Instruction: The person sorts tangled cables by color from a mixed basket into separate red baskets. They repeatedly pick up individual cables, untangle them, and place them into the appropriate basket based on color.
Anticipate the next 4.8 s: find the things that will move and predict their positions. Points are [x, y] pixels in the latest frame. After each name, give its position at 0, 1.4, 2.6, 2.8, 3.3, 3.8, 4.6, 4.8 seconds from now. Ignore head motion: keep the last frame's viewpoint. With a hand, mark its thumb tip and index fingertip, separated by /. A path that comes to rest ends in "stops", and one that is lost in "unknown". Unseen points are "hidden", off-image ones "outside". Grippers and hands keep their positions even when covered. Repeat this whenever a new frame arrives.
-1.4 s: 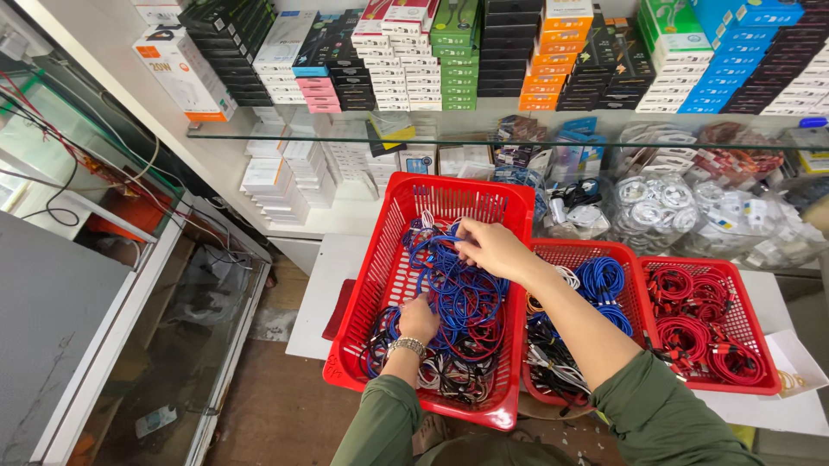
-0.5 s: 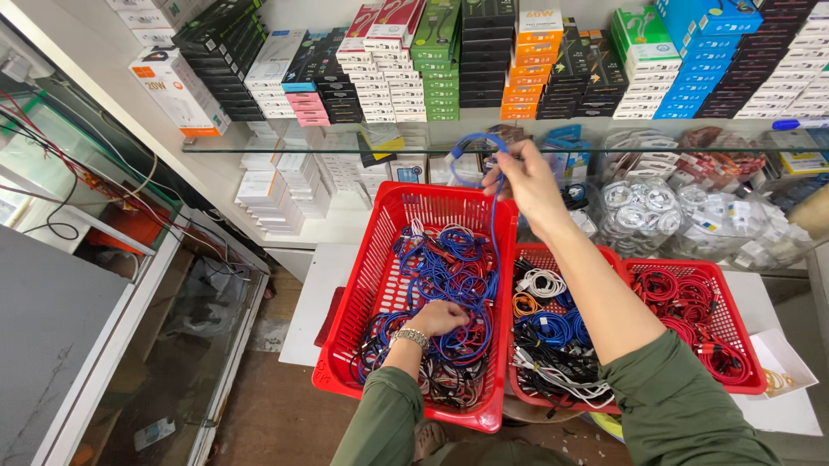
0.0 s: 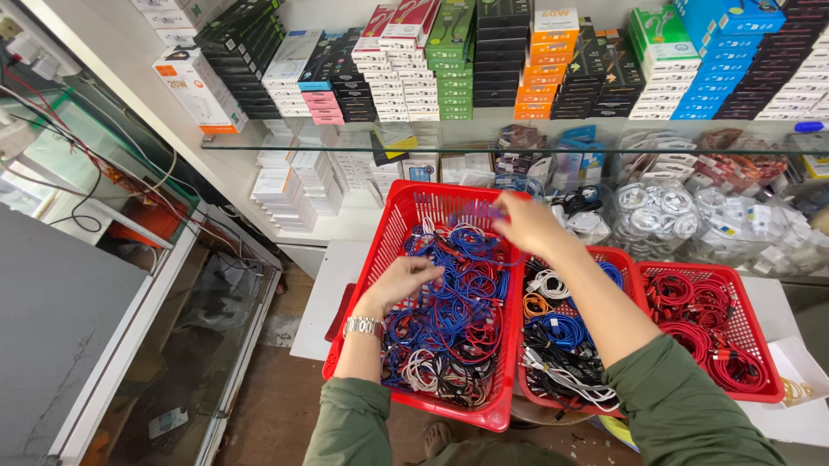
blue braided cable: [469, 227] [467, 205] [394, 241] [398, 250] [402, 238] [442, 277] [443, 270] [438, 266]
left hand: [440, 274]/[438, 284] [423, 244]/[431, 263] [378, 216]/[390, 217] [404, 246]/[404, 256] [389, 213]/[400, 211] [429, 296]/[419, 313] [438, 268]/[436, 291] [429, 277]/[417, 283]
right hand: [496, 221]/[499, 204] [501, 183]/[492, 191] [409, 292]/[396, 300] [420, 270]/[416, 274] [420, 263]/[416, 277] [477, 241]/[468, 245] [460, 267]/[458, 267] [485, 288]/[474, 280]

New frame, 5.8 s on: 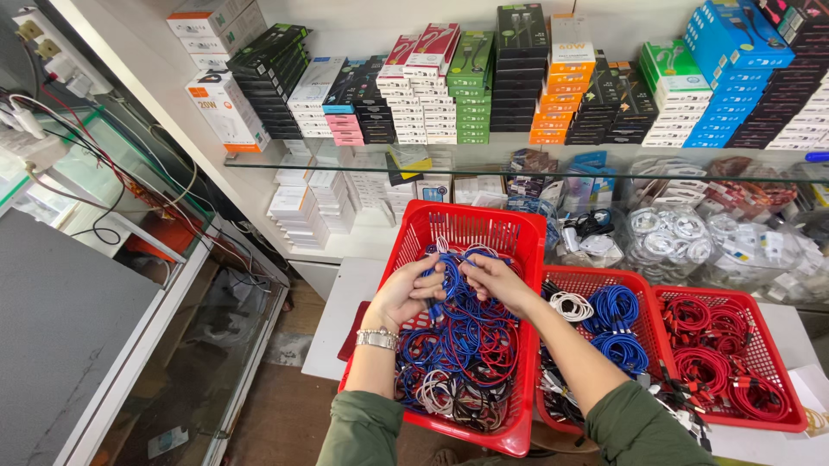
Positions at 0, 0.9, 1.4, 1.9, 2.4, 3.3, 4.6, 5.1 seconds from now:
blue braided cable: [452, 272] [457, 267] [420, 250] [472, 279] [517, 281] [638, 344] stops
blue braided cable: hidden hidden hidden hidden hidden hidden [431, 332] [448, 283]
left hand: [432, 252]/[437, 269] [431, 243]/[441, 256] [424, 239]/[436, 240] [467, 261]/[477, 278] [502, 269]/[507, 269] [619, 342]/[613, 327] [411, 314]/[414, 313] [429, 333]/[423, 326]
right hand: [463, 266]/[460, 276] [470, 284]/[467, 282] [439, 302]/[440, 284] [474, 276]/[463, 254] [506, 274]/[517, 267] [649, 342]/[647, 337] [442, 342]/[453, 341] [459, 242]/[461, 247]

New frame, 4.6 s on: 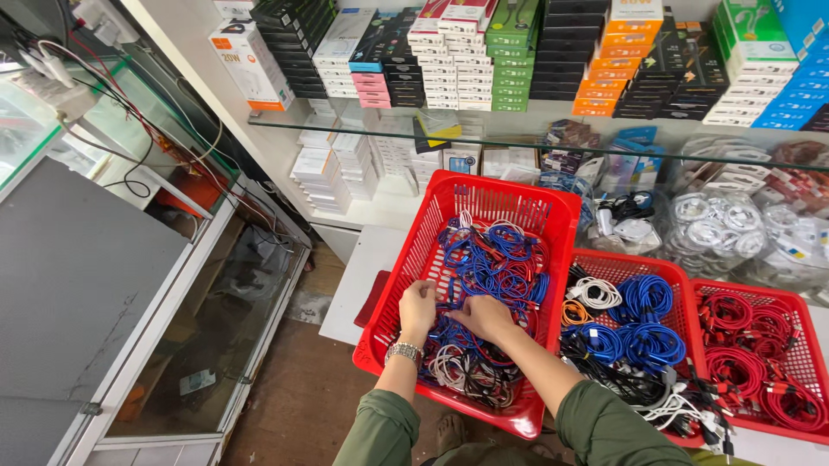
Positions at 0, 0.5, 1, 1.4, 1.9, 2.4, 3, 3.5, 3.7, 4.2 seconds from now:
blue braided cable: [448, 307] [470, 260] [461, 254] [470, 222] [470, 230] [478, 243] [476, 244] [474, 237] [473, 212] [476, 221]
left hand: [430, 287]/[433, 286] [446, 308]/[441, 299] [456, 237]/[461, 252] [476, 266]/[476, 259] [498, 270]/[499, 253] [462, 238]/[477, 231] [445, 242]/[438, 222] [482, 252]/[472, 237] [431, 253]/[425, 244] [449, 245]/[461, 248]
right hand: [459, 317]/[470, 317] [486, 219]/[488, 223] [456, 281]/[452, 280] [493, 185]/[485, 207] [486, 207]/[481, 223] [482, 252]/[484, 243] [515, 212]/[532, 234] [500, 199]/[487, 191] [556, 178]/[558, 161] [515, 210]/[507, 218]

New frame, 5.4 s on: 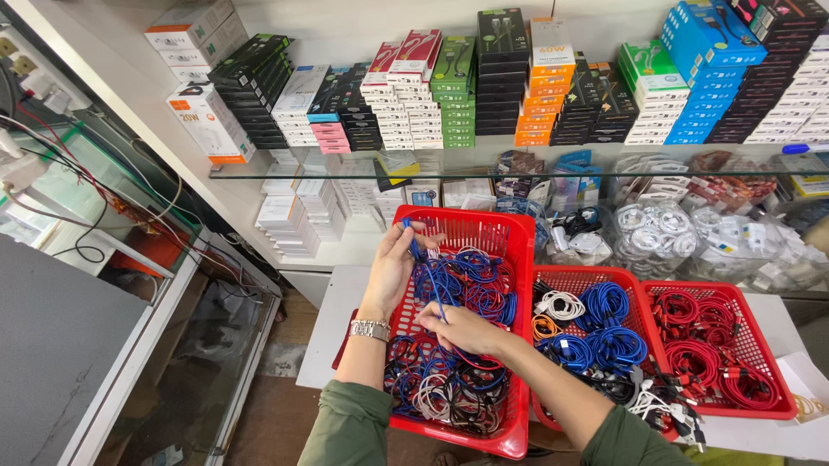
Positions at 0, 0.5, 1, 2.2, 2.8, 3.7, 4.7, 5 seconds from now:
blue braided cable: [422, 259] [403, 244] [445, 280] [422, 268] [447, 266] [464, 270] [487, 266] [499, 269]
left hand: [404, 227]/[418, 225] [377, 236]/[391, 235] [434, 295]/[431, 314] [409, 236]/[423, 242] [431, 274]/[438, 301] [445, 249]/[453, 268] [475, 263]/[480, 262] [482, 267]/[487, 265]
right hand: [423, 319]/[420, 327] [473, 257]/[471, 263] [466, 272]/[458, 269] [438, 304]/[429, 314] [489, 226]/[487, 232] [472, 251]/[456, 254] [504, 266]/[500, 261] [520, 257]/[510, 256]

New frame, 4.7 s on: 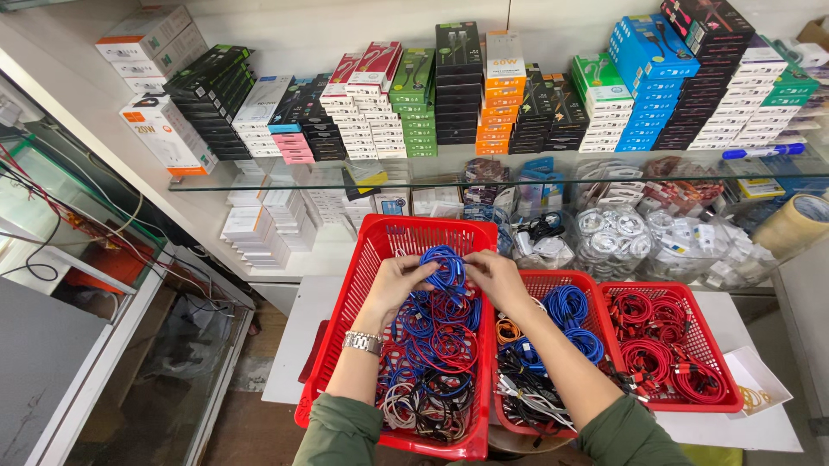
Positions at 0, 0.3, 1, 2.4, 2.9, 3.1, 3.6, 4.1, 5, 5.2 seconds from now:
blue braided cable: [443, 268] [455, 271] [498, 280] [577, 296] stops
red braided cable: [452, 346] [452, 346] [452, 346] [452, 346] [452, 346] [456, 353] [415, 292] [403, 270] [428, 271] [427, 256]
left hand: [433, 266]/[439, 264] [440, 269]/[447, 267] [487, 275]/[487, 274] [559, 282]/[550, 273] [439, 282]/[443, 281] [400, 294]/[406, 292] [404, 294]/[408, 292] [362, 278]/[370, 274] [411, 329]/[396, 321] [424, 296]/[395, 263]
right hand: [462, 268]/[459, 263] [479, 259]/[470, 258] [502, 290]/[503, 279] [589, 284]/[583, 276] [462, 293]/[461, 289] [439, 345]/[444, 330] [412, 264]/[414, 266] [451, 219]/[443, 220] [472, 216]/[470, 210] [458, 226]/[449, 224]

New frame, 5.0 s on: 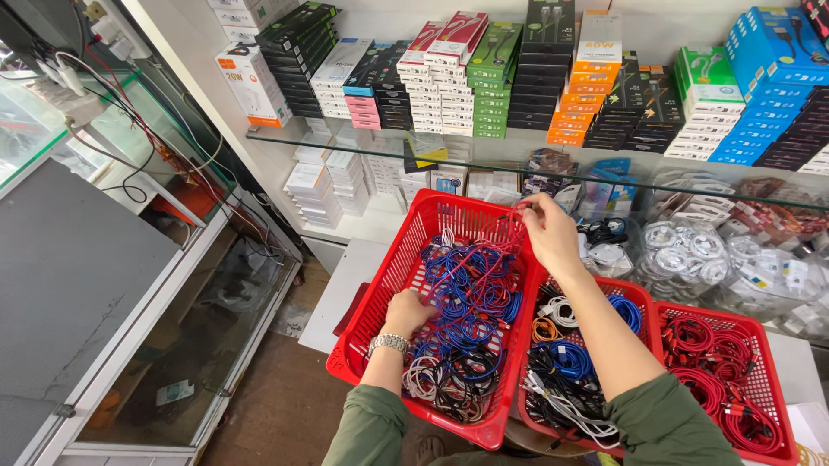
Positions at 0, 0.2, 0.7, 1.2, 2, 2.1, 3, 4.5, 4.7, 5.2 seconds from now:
red braided cable: [469, 259] [471, 244] [495, 250] [485, 256] [491, 252] [491, 236] [454, 258] [419, 270] [441, 266] [412, 247]
left hand: [442, 313]/[428, 302] [461, 283]/[437, 246] [455, 279]/[474, 284] [474, 242]/[478, 242] [484, 261]/[495, 277] [467, 251]/[478, 272] [435, 250]/[453, 268] [428, 224]/[437, 234] [426, 265]/[420, 283] [426, 239]/[421, 250]
right hand: [524, 211]/[523, 205] [508, 219]/[499, 215] [540, 199]/[534, 193] [503, 223]/[490, 219] [514, 226]/[500, 208] [524, 223]/[517, 203] [478, 229]/[471, 232] [430, 300]/[418, 306] [465, 262]/[461, 266] [432, 306]/[423, 308]

